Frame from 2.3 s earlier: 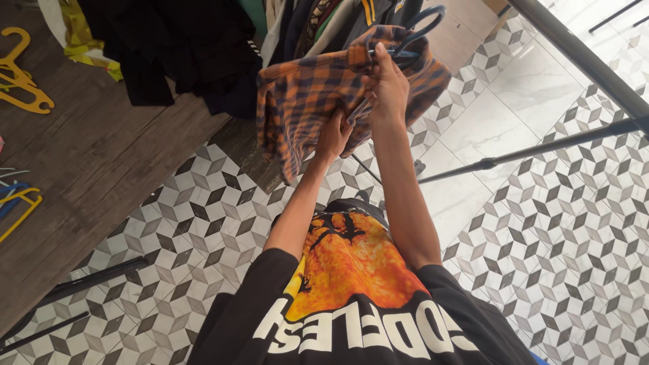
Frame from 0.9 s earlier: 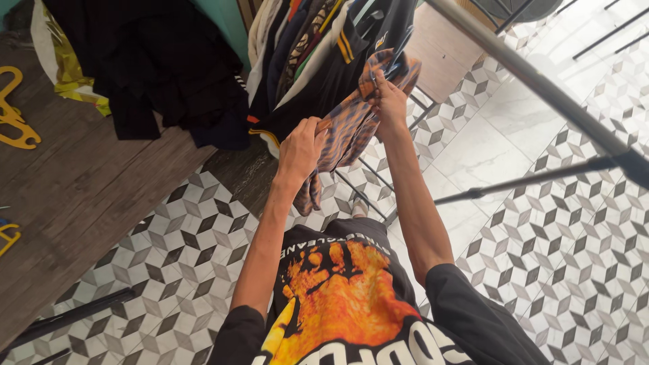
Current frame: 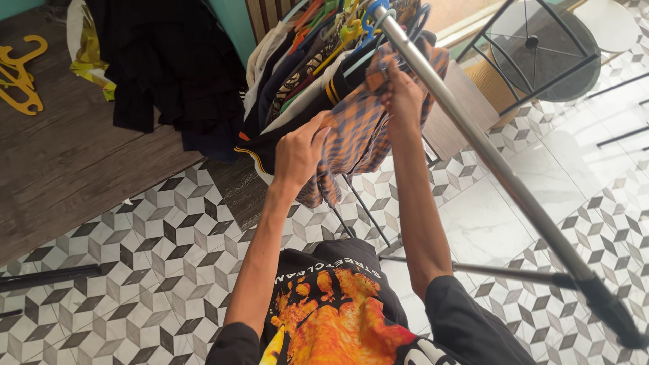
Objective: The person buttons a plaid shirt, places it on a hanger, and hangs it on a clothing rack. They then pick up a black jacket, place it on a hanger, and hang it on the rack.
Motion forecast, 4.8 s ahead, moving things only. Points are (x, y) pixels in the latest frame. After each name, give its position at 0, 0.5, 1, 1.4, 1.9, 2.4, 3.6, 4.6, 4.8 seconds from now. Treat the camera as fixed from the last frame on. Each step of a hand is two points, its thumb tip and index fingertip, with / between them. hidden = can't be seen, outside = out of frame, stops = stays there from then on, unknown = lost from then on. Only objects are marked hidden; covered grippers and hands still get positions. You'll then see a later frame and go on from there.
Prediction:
orange and navy plaid shirt: (357, 132) (324, 137) (334, 132) (334, 142) (290, 143) (299, 127) (330, 124) (353, 135) (347, 137)
dark blue plastic hanger: (404, 49) (357, 64) (336, 28) stops
left hand: (329, 127)/(327, 111) (287, 138)/(283, 124) (276, 174)/(265, 159) (276, 205)/(269, 196) (195, 176)/(189, 169) (197, 130)/(198, 122) (369, 35)/(372, 20) (395, 80)/(396, 78) (393, 84)/(395, 82)
right hand: (393, 64)/(389, 82) (349, 72)/(342, 88) (334, 135)/(333, 135) (283, 185)/(281, 183) (272, 185)/(271, 188) (293, 182)/(291, 186) (398, 85)/(414, 57) (431, 85)/(442, 82) (413, 62)/(442, 49)

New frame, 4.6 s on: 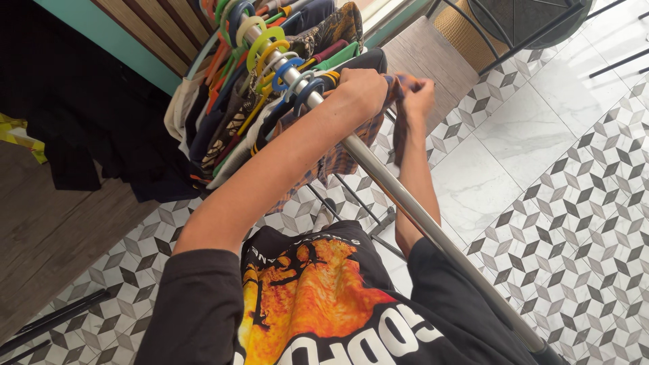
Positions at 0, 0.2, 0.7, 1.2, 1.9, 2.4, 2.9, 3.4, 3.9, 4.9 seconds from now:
orange and navy plaid shirt: (340, 157) (334, 160) (334, 154) (314, 170) (297, 160) (309, 138) (327, 129) (326, 137) (327, 138) (323, 120)
left hand: (372, 100)/(373, 96) (372, 104)/(373, 99) (361, 97)/(361, 88) (391, 55)/(391, 47) (304, 122)/(297, 111) (308, 104)/(295, 93) (336, 74)/(338, 69) (346, 62)/(345, 60) (325, 78)/(324, 66) (317, 63)/(341, 44)
right hand: (408, 86)/(418, 81) (384, 67)/(412, 48) (350, 104)/(362, 93) (335, 138)/(350, 120) (332, 113)/(326, 113) (334, 104)/(331, 103) (358, 57)/(352, 55) (367, 51)/(352, 46) (349, 72)/(349, 69) (352, 89)/(361, 78)

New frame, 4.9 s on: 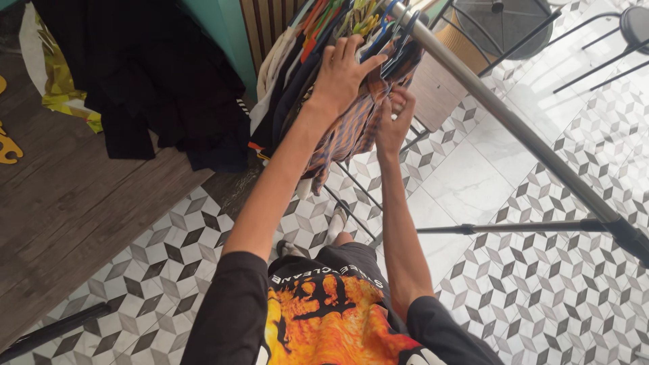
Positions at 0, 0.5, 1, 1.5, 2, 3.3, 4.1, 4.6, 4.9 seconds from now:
orange and navy plaid shirt: (355, 127) (350, 135) (358, 137) (360, 147) (359, 153) outside stops
left hand: (356, 72)/(381, 56) (362, 72)/(383, 55) (356, 88)/(370, 70) (365, 103)/(364, 89) (359, 97)/(359, 80) (180, 261)/(182, 260) (97, 247)/(102, 244) (107, 213)/(113, 211) (119, 172)/(124, 165)
right hand: (385, 100)/(394, 91) (361, 104)/(376, 98) (378, 109)/(384, 94) (370, 111)/(374, 96) (373, 109)/(380, 97) (200, 273)/(188, 266) (126, 259)/(113, 247) (136, 223)/(130, 212) (134, 179)/(129, 170)

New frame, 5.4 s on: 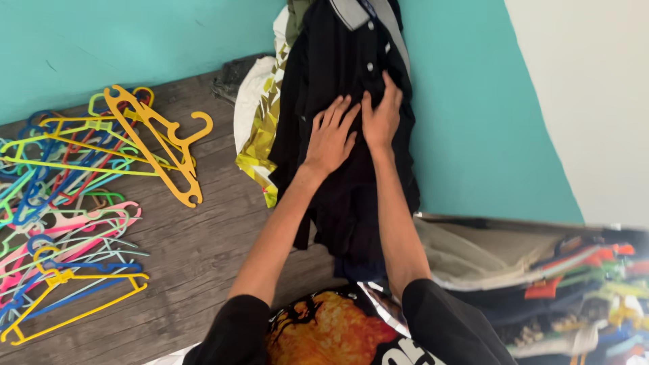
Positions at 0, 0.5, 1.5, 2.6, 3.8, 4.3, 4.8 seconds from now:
black polo shirt with grey collar: (355, 122) (362, 120) (281, 229) (242, 248) (286, 206) (231, 199) (205, 212)
left hand: (355, 132)/(358, 104) (362, 128)/(364, 108) (226, 228)/(221, 208) (204, 256)/(200, 239) (220, 238)/(217, 242) (189, 263)/(180, 262) (167, 270)/(160, 258)
right hand: (367, 91)/(388, 72) (372, 108)/(381, 106) (215, 269)/(218, 260) (217, 249)/(211, 245) (330, 139)/(319, 131) (113, 184)/(104, 158) (227, 251)/(229, 249)

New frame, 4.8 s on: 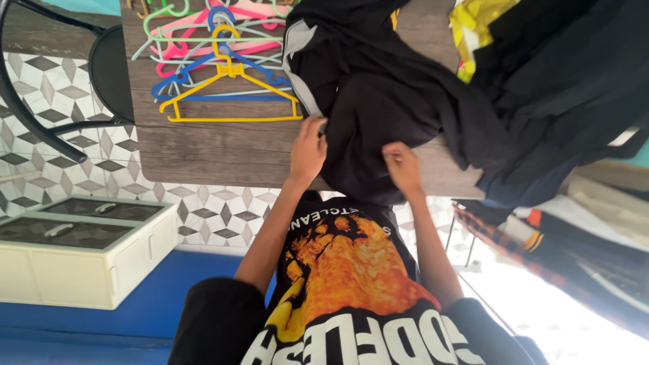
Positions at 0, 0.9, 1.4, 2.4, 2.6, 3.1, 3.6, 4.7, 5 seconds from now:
black polo shirt with grey collar: (385, 96) (391, 119) (385, 117) (405, 90) (394, 94) (388, 97) (381, 96) (395, 108) (399, 112)
left hand: (324, 139)/(323, 123) (289, 144)/(278, 135) (364, 158)/(363, 147) (400, 169)/(400, 156) (404, 170)/(399, 154) (400, 165)/(395, 156) (394, 155)/(389, 157) (383, 170)/(376, 174) (385, 172)/(376, 177)
right hand: (382, 150)/(383, 149) (379, 196)/(383, 181) (435, 161)/(457, 146) (535, 14)/outside (512, 81)/(520, 73) (474, 138)/(481, 134) (536, 159)/(532, 154) (478, 171)/(490, 170) (476, 199)/(482, 200)

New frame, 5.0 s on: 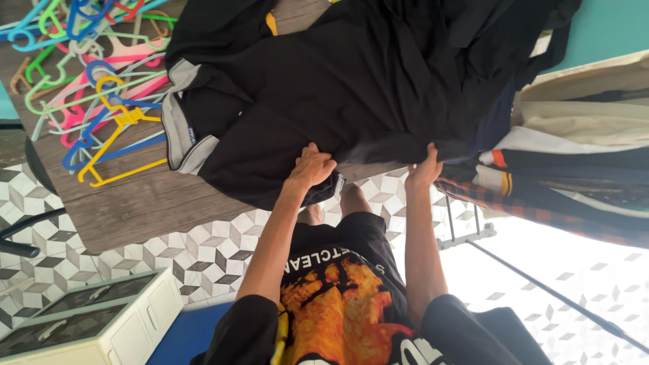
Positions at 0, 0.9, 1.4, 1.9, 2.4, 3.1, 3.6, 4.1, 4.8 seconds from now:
black polo shirt with grey collar: (319, 96) (322, 102) (322, 100) (343, 60) (342, 49) (341, 49) (351, 59) (361, 91) (361, 97)
left hand: (332, 162)/(328, 168) (330, 172)/(322, 174) (325, 178)/(315, 182) (335, 70)/(328, 58) (333, 66)/(326, 55) (331, 68)/(325, 58) (332, 79)/(328, 70) (339, 99)/(335, 91) (364, 176)/(366, 164)
right hand: (431, 146)/(439, 142) (420, 106)/(435, 97) (459, 85)/(469, 79) outside outside (455, 12)/(471, 4) (486, 59)/(497, 60) (497, 130)/(501, 135) (519, 119)/(519, 122)

